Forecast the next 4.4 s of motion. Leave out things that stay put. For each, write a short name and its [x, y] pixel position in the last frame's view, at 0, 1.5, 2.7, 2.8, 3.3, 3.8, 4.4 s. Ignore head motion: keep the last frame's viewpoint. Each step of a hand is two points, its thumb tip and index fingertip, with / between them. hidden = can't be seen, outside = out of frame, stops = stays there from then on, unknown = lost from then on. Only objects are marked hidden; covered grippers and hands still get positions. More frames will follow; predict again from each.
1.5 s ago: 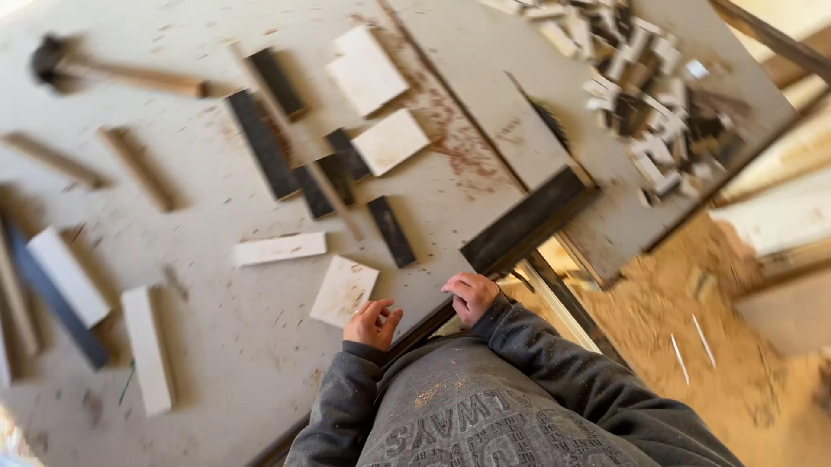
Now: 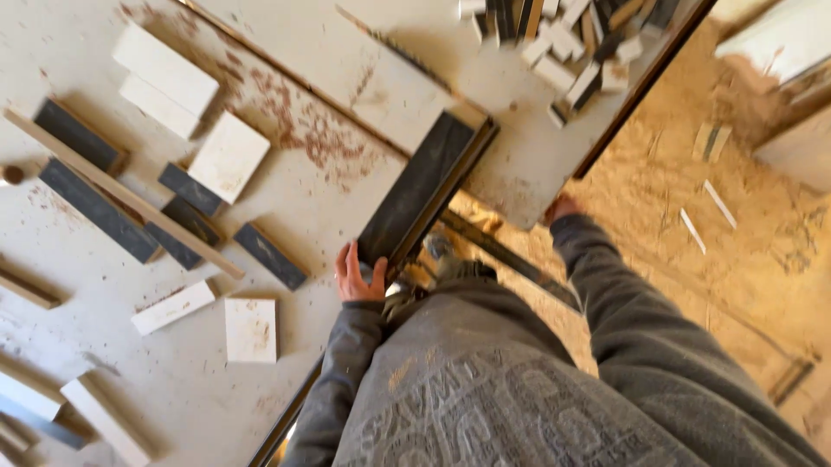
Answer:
long black board: [415, 189] [368, 141] [372, 154] [369, 158] [355, 140] [348, 140] [320, 161]
left hand: [382, 259]/[352, 240] [324, 200]/[305, 195] [330, 219]/[314, 216] [331, 221]/[311, 217] [334, 203]/[310, 193] [296, 230]/[282, 223] [266, 254]/[249, 250]
right hand: [546, 201]/[552, 201] [504, 166]/[508, 154] [476, 228]/[477, 228] [446, 227]/[448, 228] [359, 159]/[348, 146] [351, 159]/[343, 148] [317, 184]/[313, 168]

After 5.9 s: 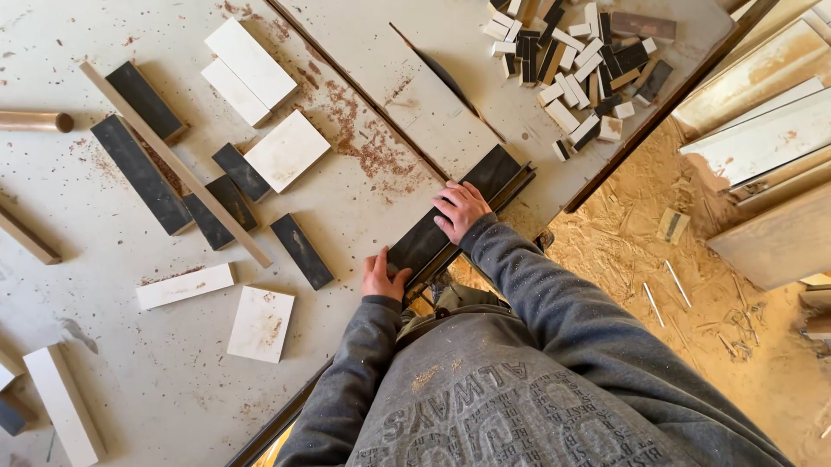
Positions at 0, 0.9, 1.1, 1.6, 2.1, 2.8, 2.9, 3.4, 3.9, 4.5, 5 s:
long black board: [453, 211] [469, 191] [470, 193] [467, 184] [472, 183] [471, 180] [471, 179] [467, 179] [457, 171] [442, 159] [422, 147]
sliding saw table with metal fence: [195, 233] [202, 242] [201, 245] [199, 244] [200, 250] [200, 253] [199, 253] [194, 254] [187, 248] [172, 237] [153, 227]
left hand: [408, 271]/[385, 248] [424, 253]/[403, 231] [425, 250]/[402, 229] [424, 243]/[397, 222] [470, 258]/[416, 217] [455, 252]/[412, 216] [454, 252]/[411, 216] [450, 252]/[407, 215] [443, 245]/[399, 210] [428, 233]/[384, 198] [414, 219]/[369, 184]
right hand: [437, 218]/[434, 200] [454, 208]/[443, 193] [455, 205]/[445, 192] [449, 199]/[440, 185] [452, 197]/[442, 183] [455, 195]/[441, 181] [455, 195]/[440, 180] [450, 194]/[436, 180] [442, 188]/[428, 175] [427, 176]/[413, 164] [409, 161]/[397, 149]

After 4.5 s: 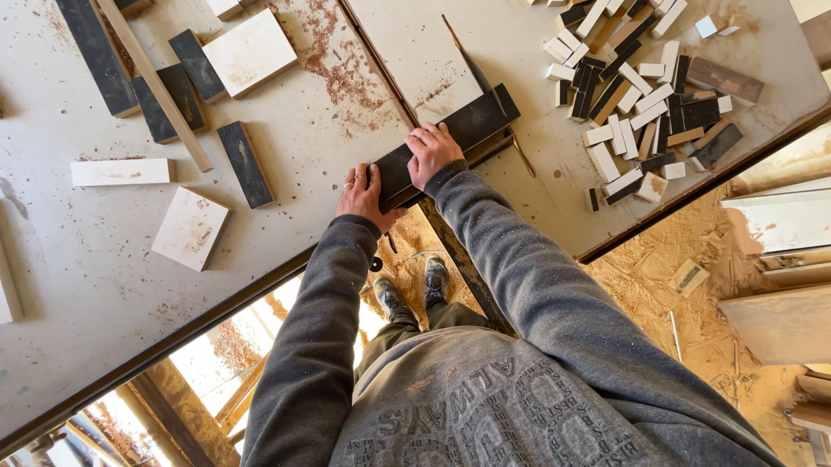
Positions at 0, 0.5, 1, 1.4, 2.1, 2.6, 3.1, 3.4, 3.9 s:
long black board: [440, 143] [424, 125] [449, 160] [483, 202] [504, 204] [494, 193] [481, 183] [475, 178] [468, 171]
sliding saw table with metal fence: [151, 140] [135, 124] [164, 144] [199, 176] [215, 186] [202, 180] [188, 175] [179, 172] [175, 167]
left hand: [403, 214]/[371, 165] [394, 196]/[360, 146] [416, 223]/[385, 173] [444, 265]/[419, 216] [454, 272]/[446, 224] [451, 260]/[435, 215] [440, 250]/[420, 205] [434, 246]/[412, 199] [429, 238]/[405, 192]
right hand: [419, 156]/[409, 139] [406, 135]/[398, 119] [431, 164]/[425, 151] [467, 205]/[460, 188] [481, 212]/[473, 193] [473, 202]/[462, 183] [460, 192]/[449, 174] [453, 187]/[442, 169] [445, 180]/[435, 162]

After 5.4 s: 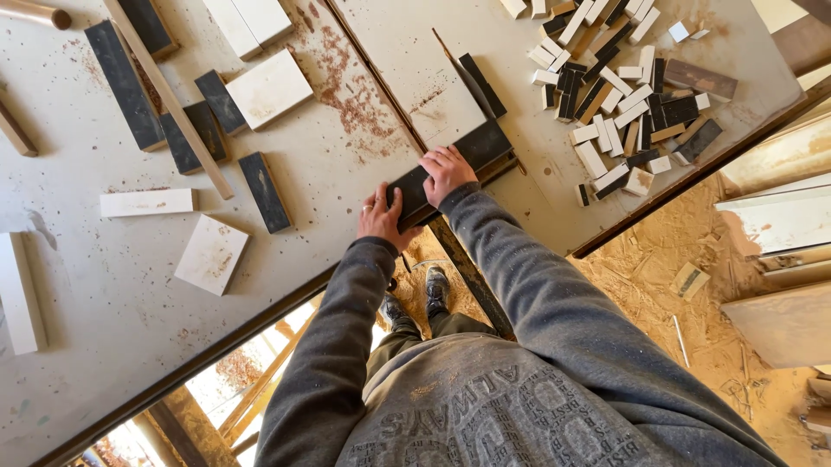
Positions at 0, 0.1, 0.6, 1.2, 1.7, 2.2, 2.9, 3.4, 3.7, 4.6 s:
long black board: [448, 170] [456, 179] [491, 209] [499, 204] [491, 198] [479, 189] [463, 178] [452, 166] [436, 156] [478, 202]
sliding saw table with metal fence: [173, 170] [181, 176] [210, 202] [213, 200] [203, 202] [194, 198] [174, 190] [170, 175] [154, 169] [196, 201]
left hand: [419, 232]/[396, 188] [426, 241]/[404, 197] [450, 277]/[441, 230] [459, 268]/[448, 223] [455, 263]/[440, 219] [444, 257]/[428, 212] [427, 245]/[411, 199] [419, 231]/[402, 186] [407, 220]/[392, 177] [446, 266]/[433, 218]
right hand: [432, 173]/[423, 159] [441, 183]/[432, 168] [472, 217]/[462, 198] [474, 214]/[464, 195] [468, 209]/[457, 192] [457, 200]/[445, 184] [440, 188]/[429, 173] [430, 175]/[420, 160] [418, 164]/[407, 149] [462, 208]/[451, 192]

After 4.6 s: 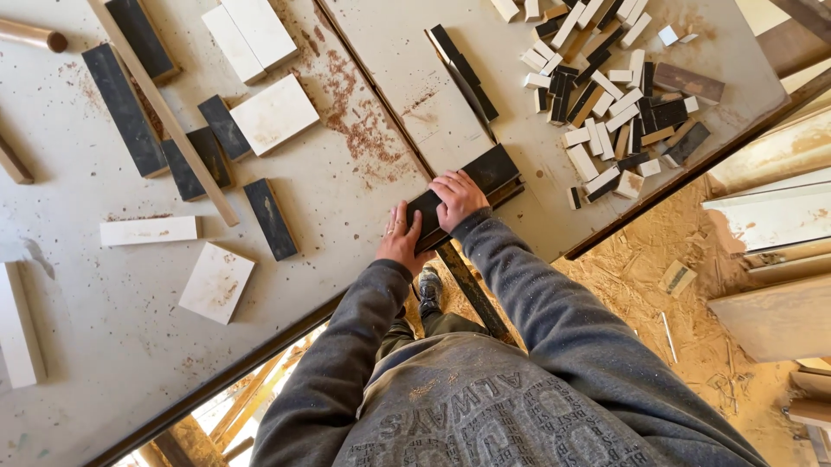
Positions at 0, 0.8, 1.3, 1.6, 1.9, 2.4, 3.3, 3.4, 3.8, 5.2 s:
long black board: [462, 192] [489, 190] [478, 183] [470, 175] [461, 172] [453, 166] [421, 142] [420, 141] [429, 146] [479, 182]
sliding saw table with metal fence: [175, 198] [188, 203] [173, 202] [163, 196] [157, 194] [151, 186] [131, 167] [132, 164] [141, 165] [175, 200]
left hand: [432, 256]/[418, 210] [458, 254]/[446, 205] [455, 242]/[433, 199] [447, 236]/[424, 193] [439, 232]/[415, 190] [432, 225]/[407, 182] [407, 202]/[382, 160] [407, 199]/[381, 157] [414, 205]/[391, 162] [448, 246]/[440, 199]
right hand: [446, 198]/[434, 182] [457, 207]/[446, 188] [446, 199]/[435, 181] [436, 192]/[426, 176] [428, 189]/[417, 172] [420, 181]/[410, 164] [392, 158]/[384, 144] [391, 155]/[382, 142] [401, 161]/[393, 149] [443, 196]/[435, 182]

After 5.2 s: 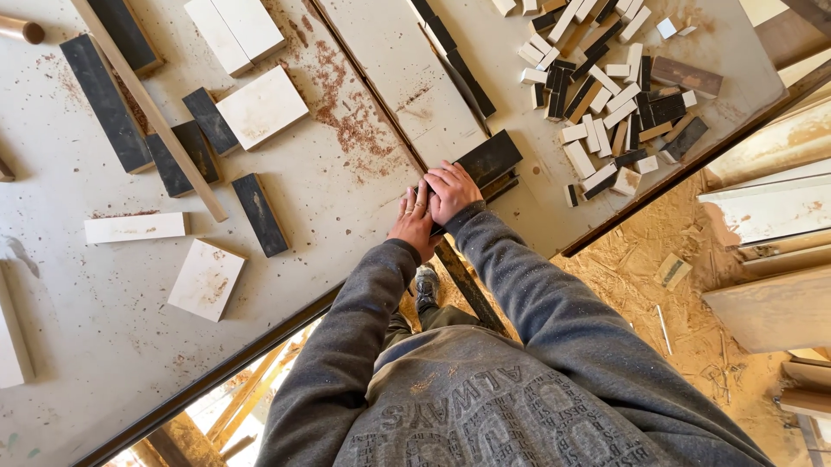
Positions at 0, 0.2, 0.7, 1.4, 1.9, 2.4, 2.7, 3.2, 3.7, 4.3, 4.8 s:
long black board: [471, 174] [467, 169] [458, 161] [454, 156] [448, 151] [434, 133] [427, 121] [445, 145] [474, 177] [481, 177] [472, 166]
sliding saw table with metal fence: [164, 195] [156, 193] [148, 192] [143, 189] [140, 178] [129, 160] [123, 147] [145, 161] [171, 191] [170, 200] [156, 197]
left hand: [441, 238]/[433, 191] [438, 232]/[427, 186] [431, 225]/[419, 180] [426, 222]/[412, 174] [422, 214]/[409, 167] [410, 196]/[401, 157] [405, 186]/[396, 145] [424, 204]/[415, 159] [447, 242]/[440, 192] [458, 238]/[445, 187] [452, 226]/[433, 178]
right hand: [436, 189]/[428, 174] [429, 184]/[422, 171] [422, 177]/[414, 164] [417, 173]/[409, 160] [412, 163]/[404, 152] [398, 147]/[391, 136] [392, 135]/[386, 123] [413, 155]/[407, 145] [443, 191]/[435, 175] [448, 189]/[437, 173] [435, 181]/[425, 165]

